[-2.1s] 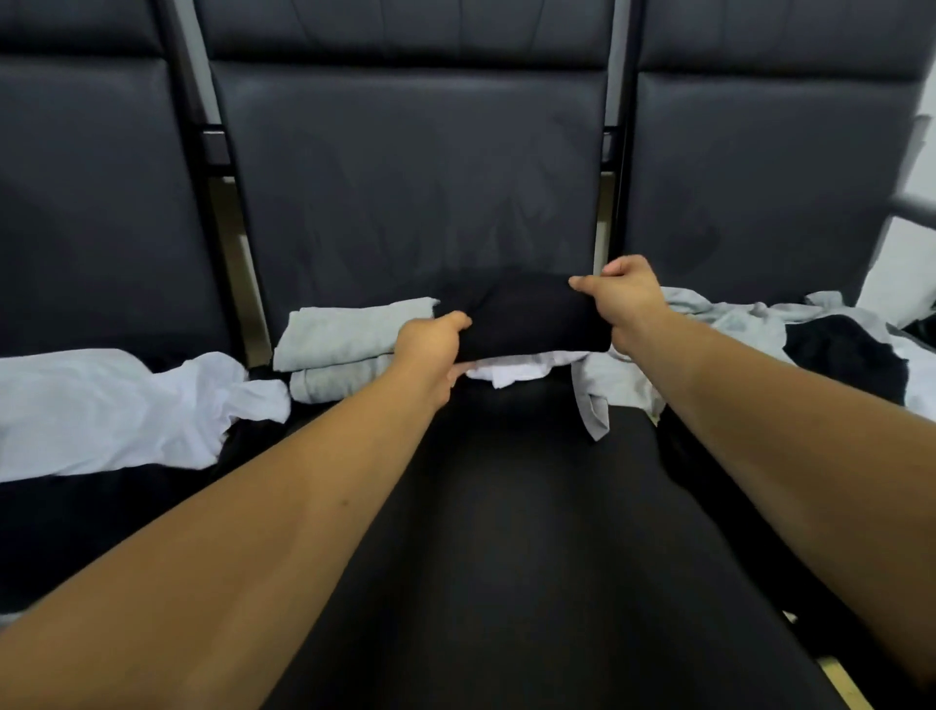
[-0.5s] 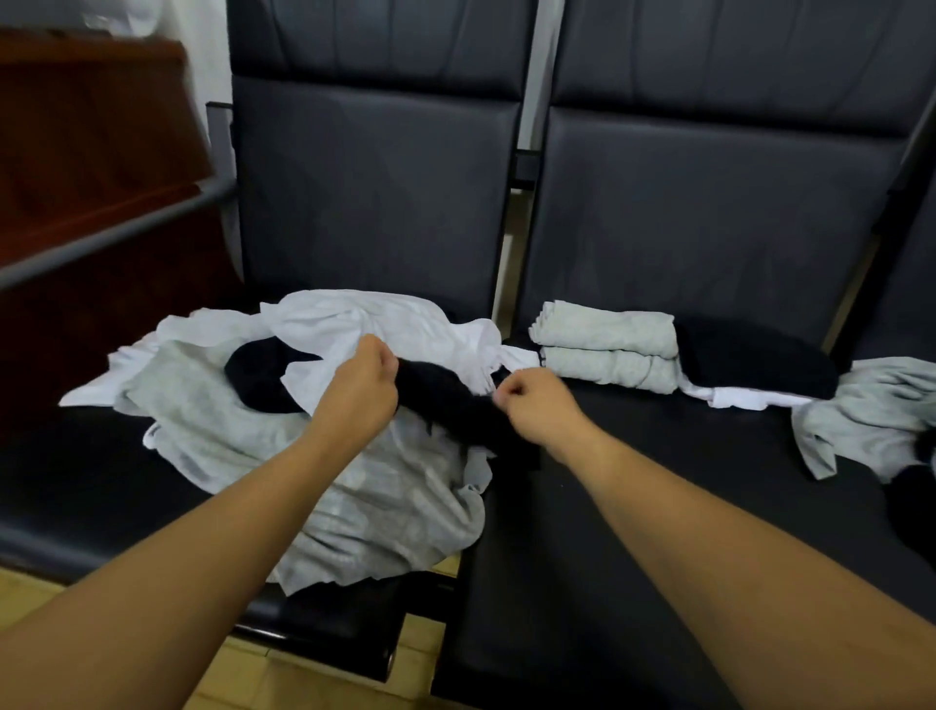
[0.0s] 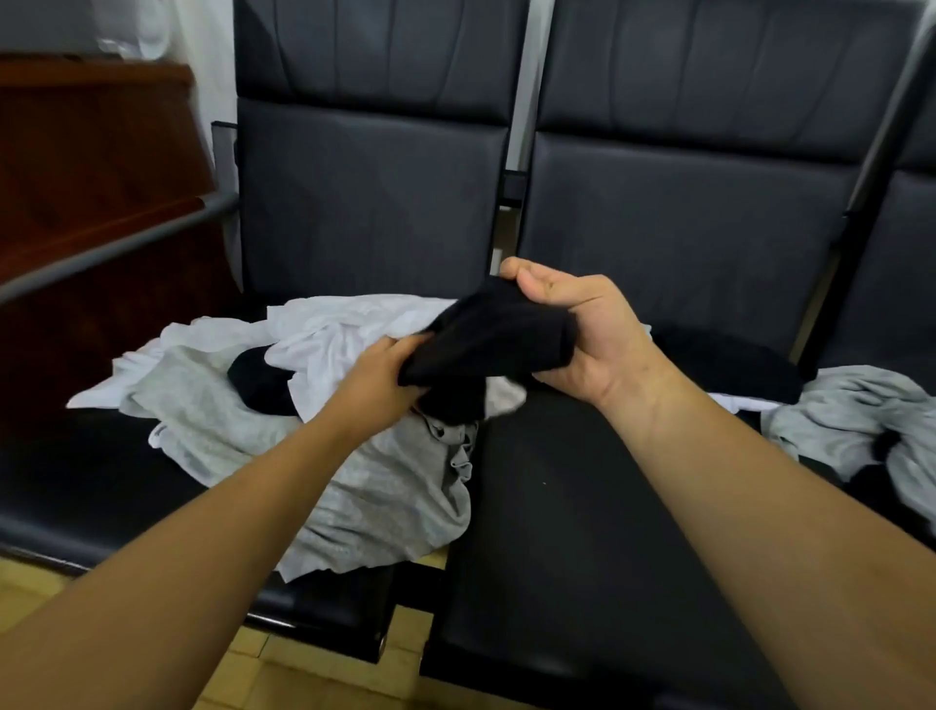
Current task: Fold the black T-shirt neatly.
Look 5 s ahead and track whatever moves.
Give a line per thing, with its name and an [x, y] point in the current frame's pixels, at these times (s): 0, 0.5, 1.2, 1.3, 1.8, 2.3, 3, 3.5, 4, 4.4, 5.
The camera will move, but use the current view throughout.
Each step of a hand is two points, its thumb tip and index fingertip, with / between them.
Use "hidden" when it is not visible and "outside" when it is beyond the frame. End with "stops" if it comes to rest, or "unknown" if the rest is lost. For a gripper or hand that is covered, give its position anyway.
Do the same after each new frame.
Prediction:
black T-shirt: [475, 348] [355, 464] [259, 328] [262, 322] [343, 204] [574, 469] [609, 530] [637, 503] [665, 488] [679, 501] [662, 475]
left hand: [428, 386]/[442, 336] [356, 379]/[371, 396] [194, 45]/[250, 99] [209, 57]/[263, 103] outside/[256, 32] [524, 363]/[539, 383] [593, 413]/[595, 496] [521, 404]/[536, 417] [510, 361]/[506, 376] [508, 436]/[505, 426] [496, 331]/[514, 327]
right hand: [509, 280]/[503, 274] [388, 408]/[400, 379] [316, 309]/[331, 242] [294, 309]/[280, 268] [461, 81]/[435, 75] [668, 349]/[675, 371] [670, 478]/[671, 479] [742, 486]/[777, 473] [923, 456]/[798, 435] [839, 418]/[898, 429] [821, 418]/[818, 433]

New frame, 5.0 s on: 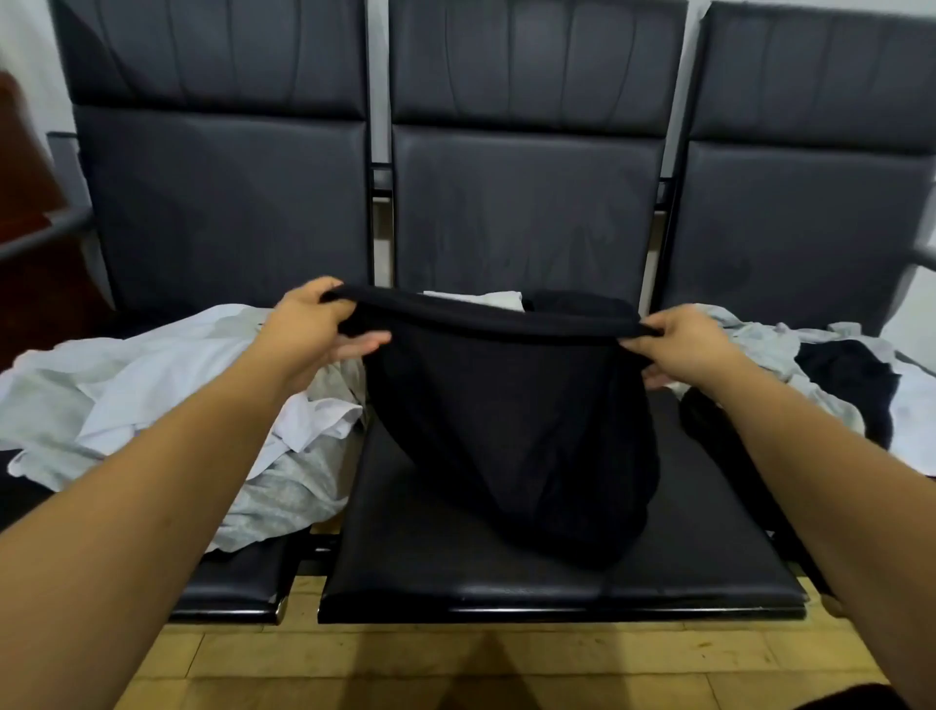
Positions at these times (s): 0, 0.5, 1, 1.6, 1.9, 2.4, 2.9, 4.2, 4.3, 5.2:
black T-shirt: [512, 410] [523, 250] [505, 470] [515, 496] [532, 499] [548, 507] [556, 497] [533, 338] [529, 340] [534, 286]
left hand: [349, 307]/[363, 301] [385, 139]/[395, 142] [501, 478]/[491, 458] [544, 470]/[500, 461] [531, 472]/[497, 429] [559, 421]/[516, 396] [494, 347]/[512, 338] [310, 171]/[302, 143] [318, 182]/[324, 162] [322, 174]/[314, 182]
right hand: [623, 343]/[625, 355] [684, 208]/[691, 218] [623, 447]/[661, 454] [642, 433]/[687, 421] [638, 467]/[644, 461] [621, 446]/[616, 445] [683, 372]/[664, 374] [735, 224]/[715, 234] [727, 233]/[710, 226] [777, 222]/[759, 225]

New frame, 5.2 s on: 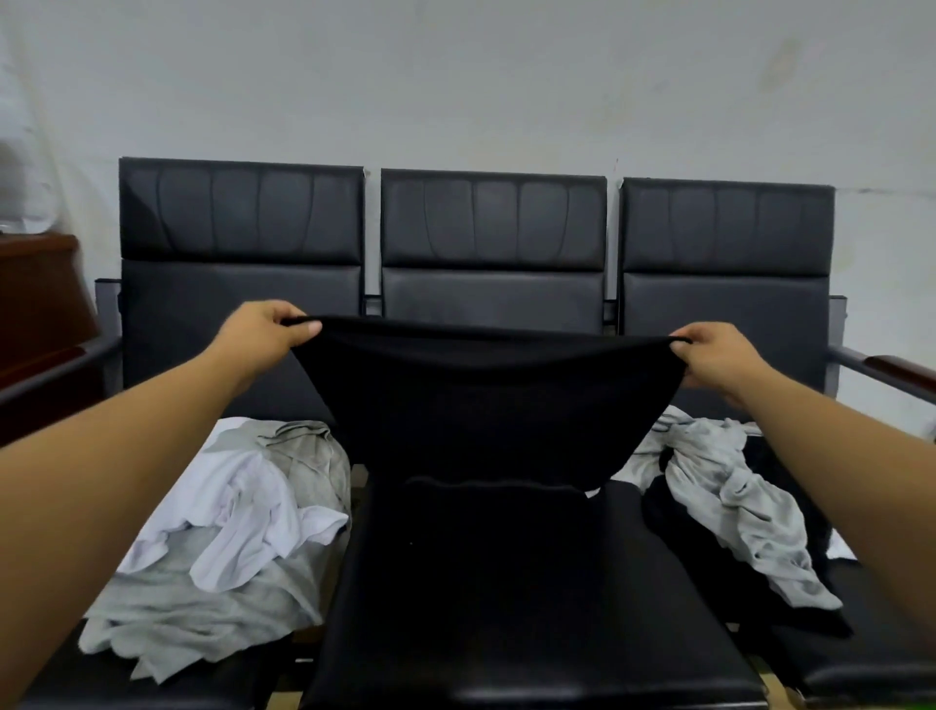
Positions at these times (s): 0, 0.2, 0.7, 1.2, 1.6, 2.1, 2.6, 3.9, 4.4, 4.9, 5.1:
black T-shirt: [490, 403] [485, 475] [484, 577] [484, 558] [475, 565] [479, 568] [469, 563] [493, 575] [467, 576] [482, 581] [464, 574]
left hand: [321, 325]/[314, 329] [323, 387]/[306, 409] [331, 538]/[338, 550] [348, 492]/[339, 497] [380, 533]/[348, 540] [389, 553]/[355, 549] [379, 513]/[385, 506] [454, 544]/[425, 553] [472, 503]/[459, 515] [466, 515]/[474, 538] [458, 508]/[478, 534]
right hand: [677, 346]/[664, 349] [654, 403]/[650, 412] [653, 566]/[635, 560] [604, 499]/[611, 500] [515, 535]/[523, 511] [507, 570]/[508, 536] [491, 572]/[484, 537] [536, 537]/[547, 519] [509, 502]/[459, 545] [483, 535]/[464, 547] [464, 525]/[445, 543]

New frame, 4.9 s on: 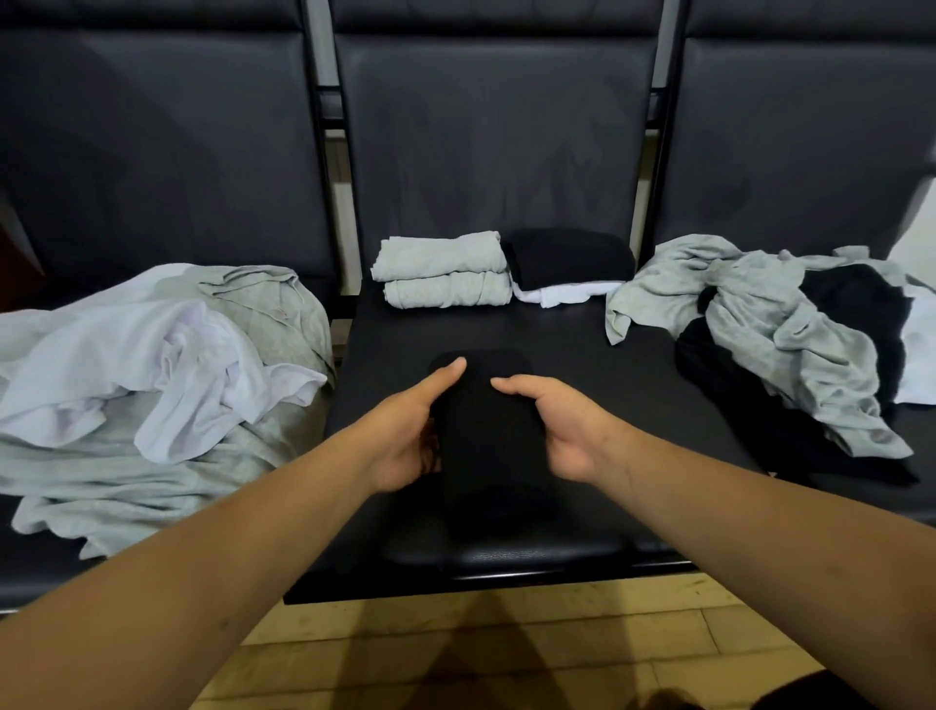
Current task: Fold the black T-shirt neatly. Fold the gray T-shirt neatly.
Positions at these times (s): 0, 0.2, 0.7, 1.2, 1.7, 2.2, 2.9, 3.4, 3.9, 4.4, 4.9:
black T-shirt: [493, 439] [472, 433] [430, 368] [507, 304] [567, 217] [571, 222] stops
gray T-shirt: [797, 344] [797, 344] [797, 344] [797, 344] [797, 344] [797, 344] [823, 324] [813, 337] [746, 277] [523, 400] [488, 353]
left hand: [472, 365]/[482, 392] [461, 357]/[487, 387] [416, 321]/[449, 327] [464, 295]/[457, 296] [525, 221]/[513, 207] [525, 234]/[513, 237] [788, 327]/[778, 349] [784, 269]/[814, 264] [698, 179]/[730, 220] [493, 329]/[503, 324] [392, 274]/[428, 281]
right hand: [492, 388]/[469, 402] [468, 377]/[446, 398] [451, 375]/[438, 388] [547, 281]/[545, 286] [604, 207]/[613, 207] [632, 234]/[638, 236] [834, 322]/[852, 339] [861, 249]/[815, 314] [758, 176]/[707, 174] [528, 308]/[506, 320] [566, 251]/[546, 257]

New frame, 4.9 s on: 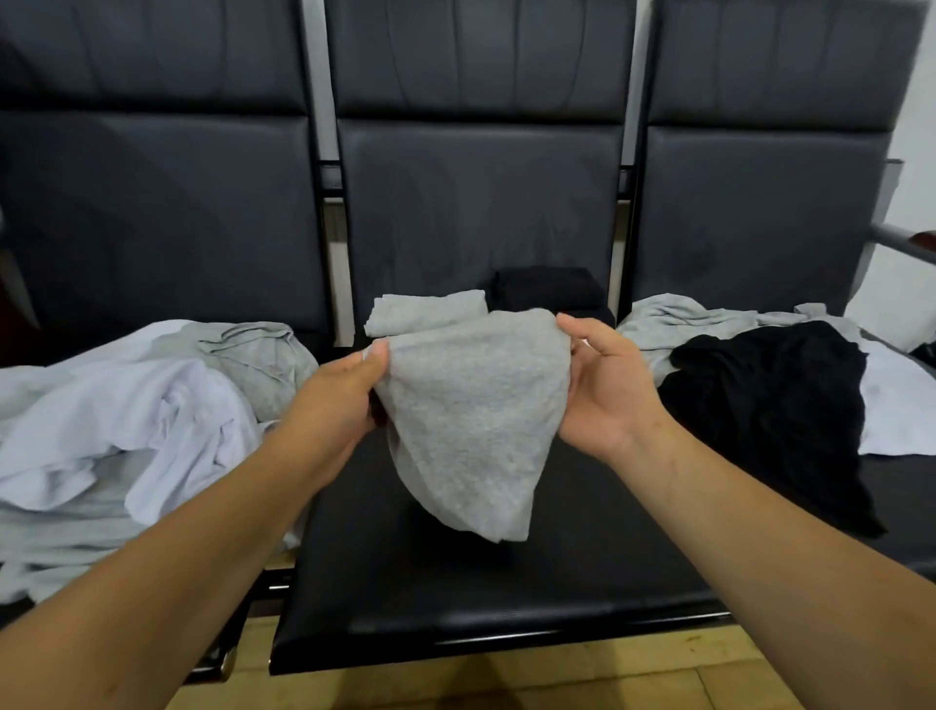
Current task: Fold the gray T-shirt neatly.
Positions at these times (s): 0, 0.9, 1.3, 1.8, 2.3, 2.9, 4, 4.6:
gray T-shirt: [475, 417] [471, 465] [476, 470] [451, 475] [431, 216] [469, 220] [459, 370] outside
left hand: [386, 341]/[420, 347] [409, 355]/[440, 358] [427, 437]/[429, 430] [432, 361]/[448, 351] outside outside [213, 101]/[251, 132] outside
right hand: [546, 323]/[528, 327] [481, 405]/[475, 404] [484, 388]/[473, 398] [451, 401]/[476, 405] [623, 193]/[616, 201] [687, 44]/[695, 85] [732, 238]/[730, 242] outside

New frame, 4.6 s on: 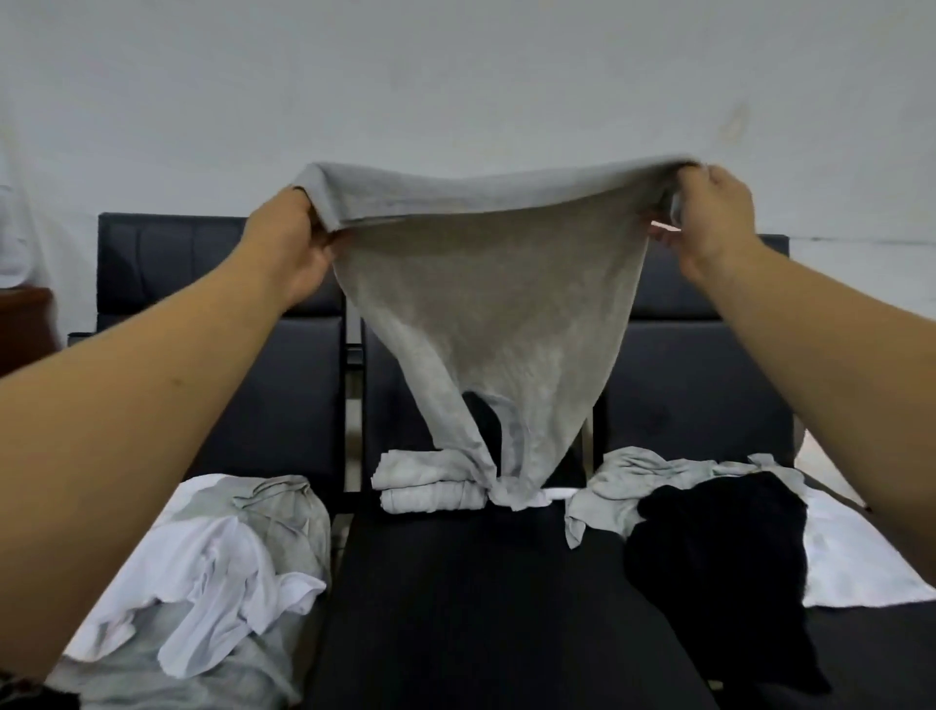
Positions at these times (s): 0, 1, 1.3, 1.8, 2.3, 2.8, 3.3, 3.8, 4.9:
gray T-shirt: [497, 300] [489, 703] [483, 683] [483, 684] [469, 660] [467, 443] [464, 530] [470, 705] [476, 697]
left hand: [331, 202]/[343, 184] [366, 616]/[371, 611] [393, 570]/[369, 566] [387, 534]/[385, 538] [357, 473]/[359, 465] [337, 326]/[332, 311] [320, 473]/[289, 486] [339, 611]/[313, 607] [438, 644]/[427, 625]
right hand: [672, 179]/[672, 184] [596, 521]/[605, 565] [578, 576]/[599, 588] [586, 536]/[575, 539] [596, 508]/[582, 489] [623, 334]/[626, 324] [610, 488]/[628, 478] [604, 592]/[610, 592] [542, 632]/[561, 613]

